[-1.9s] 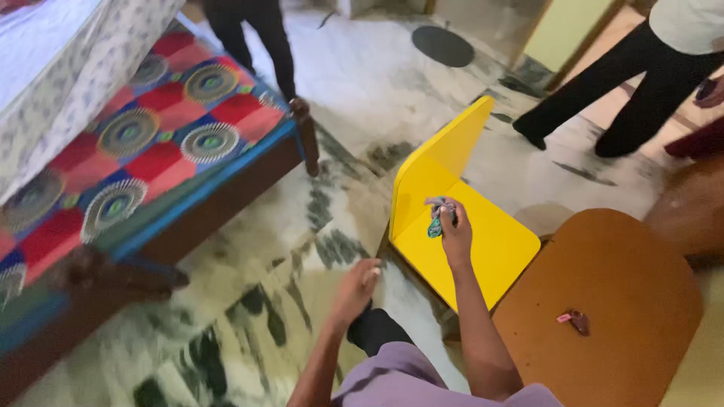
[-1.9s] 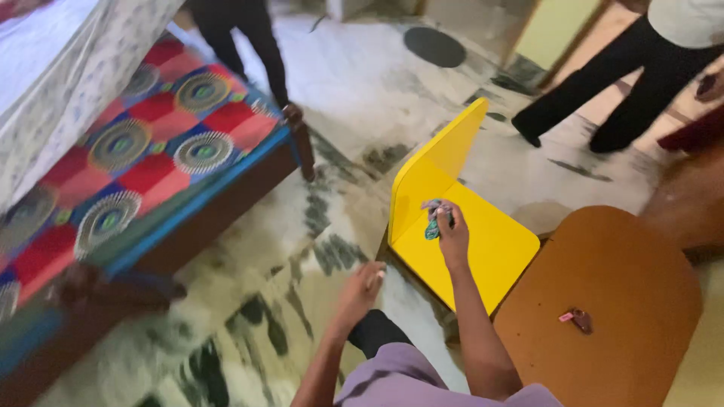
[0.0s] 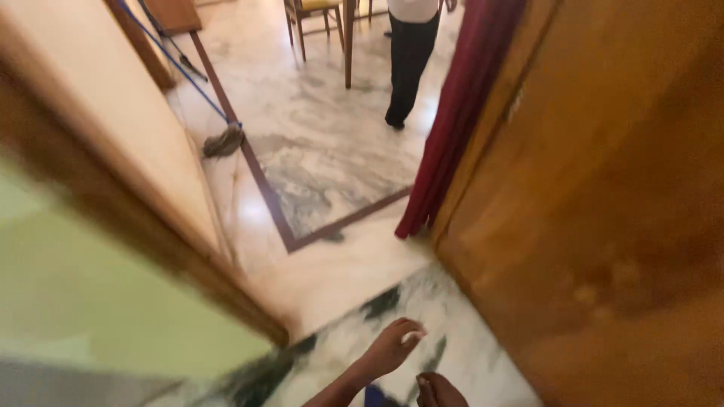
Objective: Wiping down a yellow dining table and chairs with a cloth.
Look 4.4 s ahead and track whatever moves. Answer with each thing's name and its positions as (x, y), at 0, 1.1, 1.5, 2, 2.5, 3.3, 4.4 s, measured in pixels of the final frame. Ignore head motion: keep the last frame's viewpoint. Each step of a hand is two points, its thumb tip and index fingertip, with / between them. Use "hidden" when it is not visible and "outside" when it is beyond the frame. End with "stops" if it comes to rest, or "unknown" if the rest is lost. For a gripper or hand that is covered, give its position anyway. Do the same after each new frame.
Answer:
small patterned cloth: (424, 388) (330, 162) (303, 68) (347, 50) (337, 54) (320, 61) hidden
left hand: (420, 335)/(423, 333) (266, 149)/(271, 153) (282, 110)/(286, 116) (304, 40)/(307, 46) (308, 24)/(311, 28) (312, 36)/(317, 33) (326, 26)/(325, 20)
right hand: (422, 379)/(422, 381) (334, 143)/(336, 155) (299, 59)/(304, 62) (345, 46)/(355, 47) (314, 37)/(318, 31) (321, 60)/(328, 59) (326, 36)/(328, 34)

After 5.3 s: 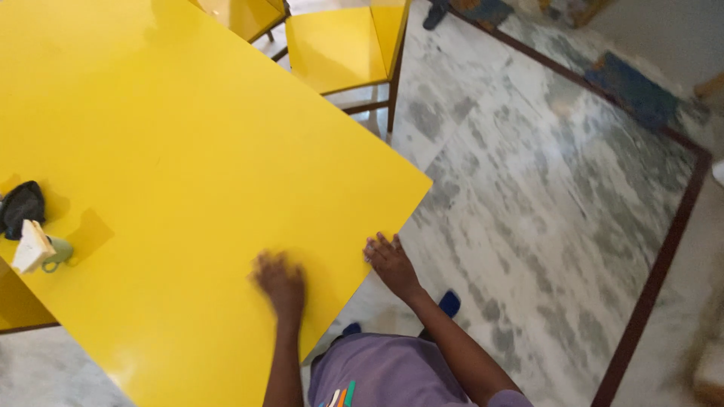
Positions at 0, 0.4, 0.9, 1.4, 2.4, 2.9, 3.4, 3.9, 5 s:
small patterned cloth: hidden hidden hidden hidden (302, 171) (299, 197) (225, 259) hidden hidden
left hand: (298, 266)/(278, 253) (361, 174)/(341, 169) (341, 183)/(329, 179) (340, 217)/(326, 215) (368, 290)/(365, 310) (363, 294)/(359, 313) (376, 250)/(373, 271) (382, 233)/(379, 253) (368, 229)/(365, 249)
right hand: (374, 259)/(367, 247) (389, 212)/(380, 205) (391, 216)/(379, 212) (406, 242)/(395, 244) (318, 168)/(300, 180) (305, 197)/(290, 202) (219, 265)/(201, 271) (220, 365)/(202, 383) (328, 227)/(323, 244)

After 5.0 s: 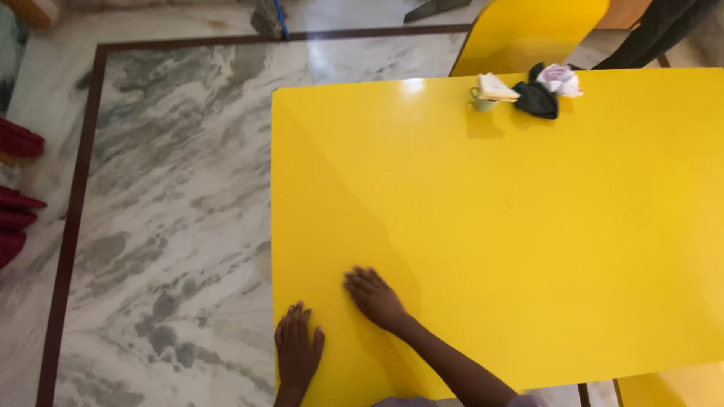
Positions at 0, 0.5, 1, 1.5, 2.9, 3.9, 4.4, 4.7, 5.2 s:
small patterned cloth: hidden (460, 246) hidden hidden (528, 265) (532, 275) (533, 273) (529, 274) (483, 268)
left hand: (319, 328)/(306, 308) (283, 264)/(260, 249) (299, 248)/(287, 225) (323, 245)/(315, 221) (306, 286)/(301, 262) (308, 278)/(303, 254) stops
right hand: (355, 297)/(346, 281) (454, 246)/(463, 235) (343, 253)/(352, 240) (324, 260)/(330, 244) (522, 263)/(526, 256) (530, 271)/(535, 264) (531, 269)/(536, 261) (526, 270)/(533, 263) (476, 267)/(483, 257)

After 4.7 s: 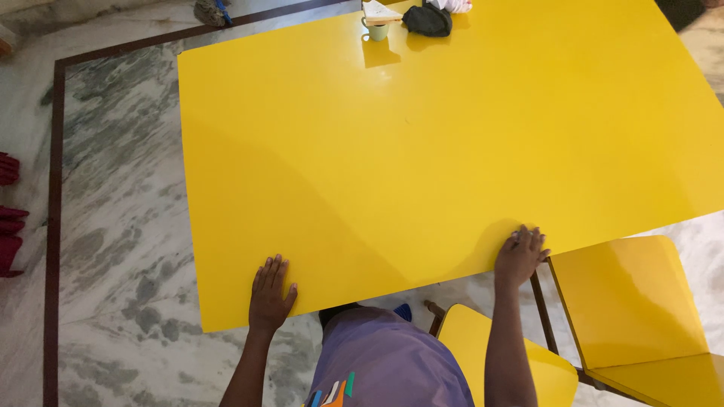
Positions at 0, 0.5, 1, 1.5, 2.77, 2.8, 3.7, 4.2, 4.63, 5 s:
small patterned cloth: (519, 237) (470, 239) (470, 240) (471, 241) (473, 243) (472, 244) (422, 245) (414, 250) (406, 242) (435, 142)
left hand: (293, 283)/(284, 260) (293, 284)/(283, 260) (294, 284)/(284, 260) (294, 286)/(284, 262) (298, 286)/(287, 262) (298, 286)/(288, 262) (318, 292)/(307, 267) (322, 264)/(316, 254) (340, 204)/(333, 210) (326, 191)/(319, 200)
right hand: (516, 233)/(522, 226) (463, 240)/(469, 229) (461, 241)/(468, 230) (462, 242)/(468, 230) (466, 242)/(471, 231) (466, 242)/(471, 231) (416, 246)/(427, 235) (409, 250)/(422, 242) (403, 247)/(409, 231) (431, 143)/(442, 131)

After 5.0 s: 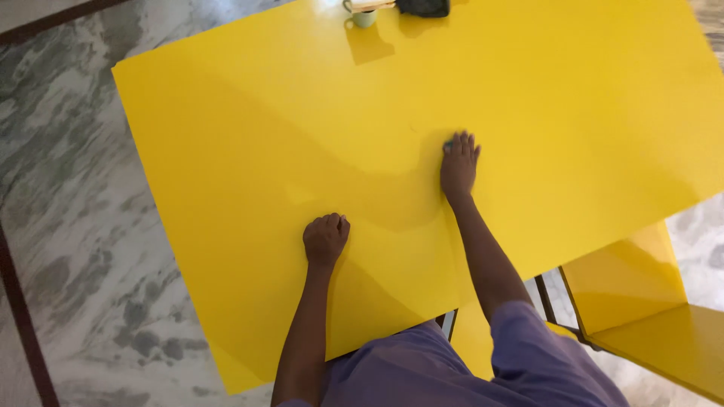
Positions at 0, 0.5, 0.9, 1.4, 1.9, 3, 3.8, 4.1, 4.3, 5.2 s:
small patterned cloth: (450, 146) (333, 110) (373, 191) (482, 189) (373, 232) (411, 263) outside outside outside outside
yellow wooden dining chair: (481, 345) (481, 345) (481, 345) (481, 345) (481, 345) (481, 345) (481, 345) outside outside outside
left hand: (341, 216)/(335, 226) (338, 230)/(332, 240) (324, 232)/(318, 244) (324, 230)/(318, 241) (327, 223)/(319, 233) (369, 198)/(359, 200) (459, 369)/(460, 359) outside outside outside
right hand: (447, 147)/(457, 132) (329, 115)/(330, 98) (374, 207)/(367, 195) (476, 190)/(489, 179) (370, 243)/(369, 225) (403, 274)/(411, 256) outside outside outside outside

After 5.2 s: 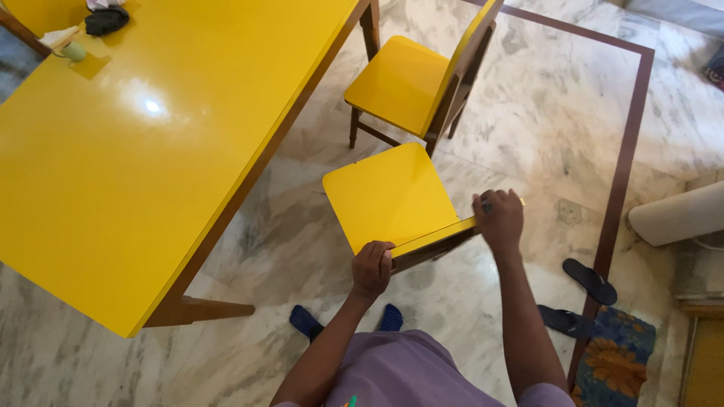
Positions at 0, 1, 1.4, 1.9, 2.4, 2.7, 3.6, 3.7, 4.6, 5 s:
small patterned cloth: (485, 206) (404, 237) (496, 201) (479, 212) (457, 242) (453, 247) (441, 273) (447, 271) (382, 287) (337, 298)
yellow wooden dining chair: (395, 203) (382, 204) (381, 207) (374, 207) (363, 213) (365, 212) (368, 229) (371, 228) (371, 233) (382, 227)
left hand: (387, 249)/(391, 247) (375, 256)/(374, 253) (373, 265)/(362, 258) (347, 263)/(333, 251) (301, 253)/(299, 250) (312, 263)/(308, 259) (289, 305)/(282, 293) (292, 301)/(283, 289) (295, 295)/(289, 283) (304, 300)/(304, 285)
right hand: (476, 194)/(483, 200) (392, 231)/(402, 235) (501, 183)/(493, 189) (492, 197)/(481, 201) (472, 232)/(459, 236) (460, 239)/(447, 240) (420, 268)/(432, 262) (431, 268)/(439, 264) (388, 298)/(372, 283) (345, 304)/(318, 300)

